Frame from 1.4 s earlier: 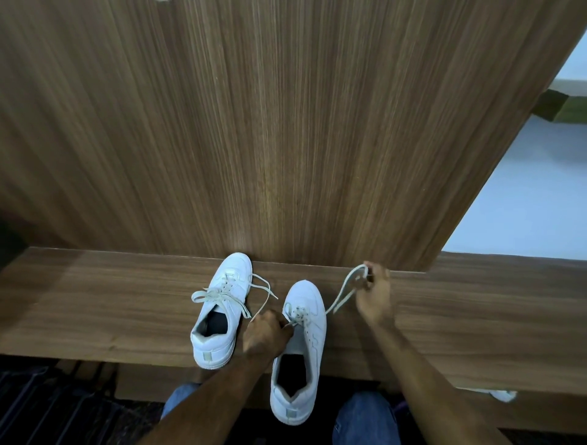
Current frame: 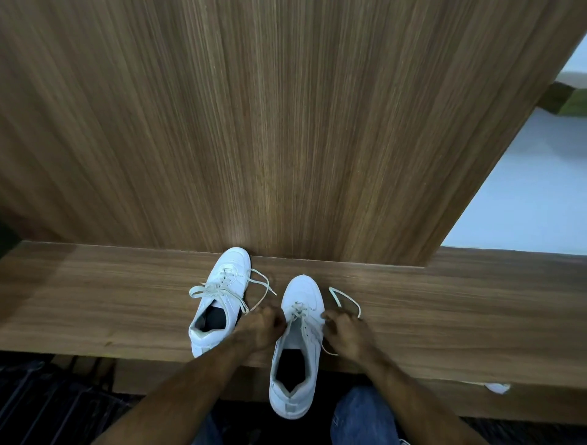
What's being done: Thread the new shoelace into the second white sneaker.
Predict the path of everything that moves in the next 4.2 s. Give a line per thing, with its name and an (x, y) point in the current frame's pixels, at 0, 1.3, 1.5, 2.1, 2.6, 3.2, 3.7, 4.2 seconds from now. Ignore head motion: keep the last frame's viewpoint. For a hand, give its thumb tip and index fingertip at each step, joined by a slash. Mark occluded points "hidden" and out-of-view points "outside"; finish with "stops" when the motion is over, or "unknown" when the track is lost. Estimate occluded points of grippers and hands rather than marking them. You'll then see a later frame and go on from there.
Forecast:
white shoelace: (303, 314) (325, 325) (309, 315) (305, 315) (305, 320) (297, 320) stops
left hand: (282, 321)/(279, 323) (331, 304)/(336, 308) (305, 305)/(308, 314) (291, 309)/(286, 319) (301, 317)/(300, 323) (280, 331)/(275, 341) (278, 333)/(279, 339) (279, 330)/(277, 336)
right hand: (325, 325)/(322, 319) (323, 279)/(324, 267) (349, 284)/(351, 274) (324, 305)/(319, 306) (308, 325)/(297, 310) (305, 327)/(303, 330) (306, 325)/(301, 324) (294, 324)/(292, 318)

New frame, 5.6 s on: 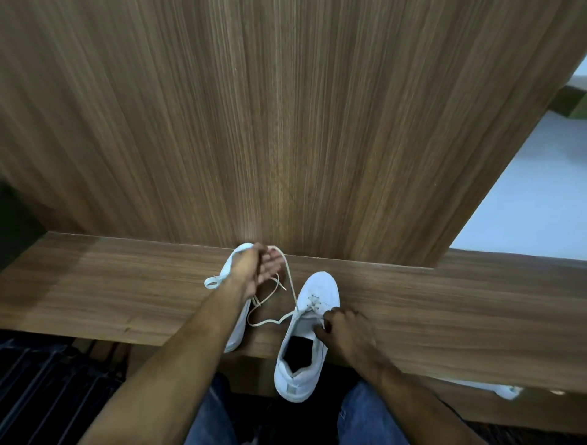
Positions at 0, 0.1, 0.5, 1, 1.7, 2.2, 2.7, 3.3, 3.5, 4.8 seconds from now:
white shoelace: (296, 308) (296, 303) (306, 308) (296, 301) (309, 308) (307, 302) (315, 301) (313, 303) (312, 304) (319, 304)
left hand: (265, 251)/(273, 251) (248, 229)/(256, 229) (303, 307)/(297, 324) (257, 211)/(261, 209) (295, 311)/(288, 311) (319, 248)/(307, 261) (295, 251)/(291, 263) (286, 289)/(276, 302) (274, 285)/(269, 296) (316, 316)/(312, 313)
right hand: (316, 322)/(327, 324) (317, 323)/(330, 327) (317, 324)/(329, 334) (318, 325)/(327, 334) (319, 325)/(330, 337) (310, 292)/(314, 285) (358, 286)/(356, 284) (360, 295)/(356, 294) (360, 308)/(357, 308) (328, 331)/(318, 329)

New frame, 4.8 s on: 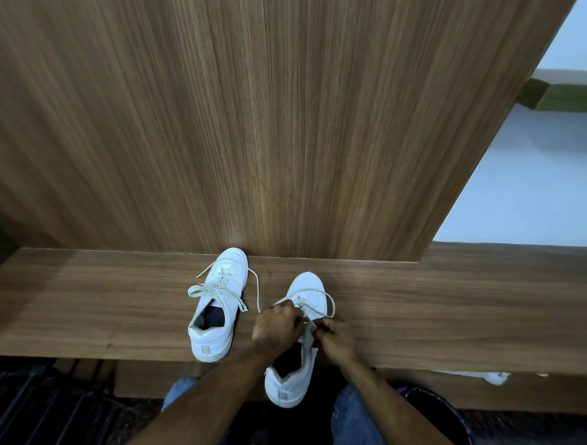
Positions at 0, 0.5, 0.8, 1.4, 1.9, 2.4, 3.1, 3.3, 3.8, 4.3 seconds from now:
white shoelace: (306, 306) (307, 305) (303, 305) (302, 308) (307, 308) (301, 310) (301, 312) (302, 313) (325, 310) (306, 313)
left hand: (303, 318)/(300, 315) (303, 314)/(303, 313) (291, 322)/(285, 306) (289, 318)/(283, 318) (289, 320)/(285, 318) (288, 320)/(284, 320) (288, 322)/(281, 327) (275, 314)/(272, 309) (307, 314)/(311, 311) (294, 301)/(294, 306)
right hand: (317, 332)/(307, 331) (317, 327)/(308, 329) (339, 295)/(332, 294) (309, 323)/(308, 325) (376, 266)/(375, 261) (322, 314)/(314, 318) (313, 325)/(311, 326) (332, 327)/(329, 324) (330, 297)/(326, 285) (361, 286)/(360, 277)

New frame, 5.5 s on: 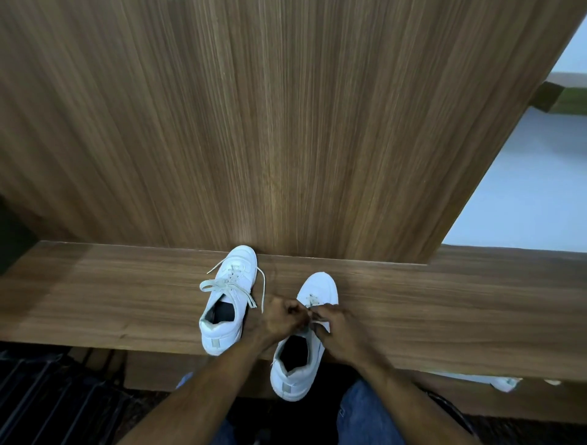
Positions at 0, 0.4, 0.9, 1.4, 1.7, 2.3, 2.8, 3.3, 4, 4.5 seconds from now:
white shoelace: (312, 314) (313, 318) (306, 312) (307, 305) (292, 315) (304, 314) (290, 312) (300, 314) (301, 302) (308, 304)
left hand: (306, 314)/(307, 319) (299, 322)/(296, 327) (291, 322)/(289, 330) (290, 321)/(290, 324) (263, 265)/(272, 263) (292, 320)/(298, 322) (233, 239)/(240, 235) (290, 308)/(283, 307) (314, 245)/(305, 260) (295, 268)/(287, 278)
right hand: (315, 324)/(306, 312) (316, 314)/(313, 314) (305, 317)/(302, 316) (301, 317)/(299, 318) (304, 326)/(307, 311) (305, 336)/(310, 317) (305, 338)/(309, 318) (303, 339)/(308, 320) (302, 284)/(303, 276) (340, 291)/(342, 280)

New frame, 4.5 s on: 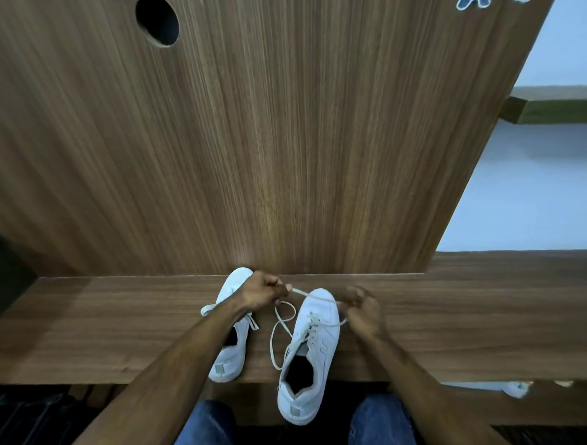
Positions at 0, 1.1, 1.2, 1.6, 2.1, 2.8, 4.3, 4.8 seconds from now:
left hand: (293, 286)/(285, 296) (298, 277)/(298, 280) (300, 310)/(302, 314) (309, 340)/(308, 337) (311, 337)/(308, 338) (312, 337)/(311, 338) (301, 343)/(292, 347) (301, 343)/(295, 347)
right hand: (339, 305)/(339, 294) (313, 338)/(315, 324) (308, 351)/(313, 341) (319, 347)/(316, 348) (319, 351)/(317, 353) (321, 346)/(311, 345) (376, 293)/(377, 278) (340, 327)/(336, 329)

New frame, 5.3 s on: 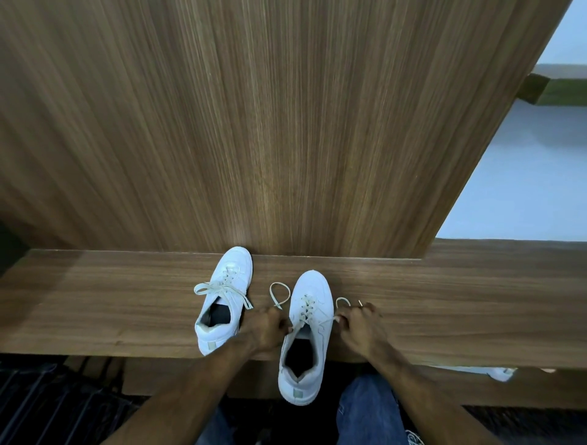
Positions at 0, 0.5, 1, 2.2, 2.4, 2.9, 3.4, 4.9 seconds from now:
white shoelace: (306, 314) (309, 312) (311, 282) (316, 269) (319, 264) (321, 280) (310, 293) (307, 309)
left hand: (289, 324)/(286, 327) (285, 301)/(284, 311) (329, 212)/(331, 241) (338, 173)/(339, 175) (311, 161)/(308, 159) (330, 241)/(336, 244) (232, 262)/(223, 250) (274, 284)/(280, 291)
right hand: (342, 316)/(336, 315) (349, 305)/(342, 310) (331, 212)/(324, 212) (325, 233)/(308, 228) (330, 210)/(323, 228) (327, 224)/(331, 243) (399, 267)/(398, 266) (358, 311)/(350, 313)

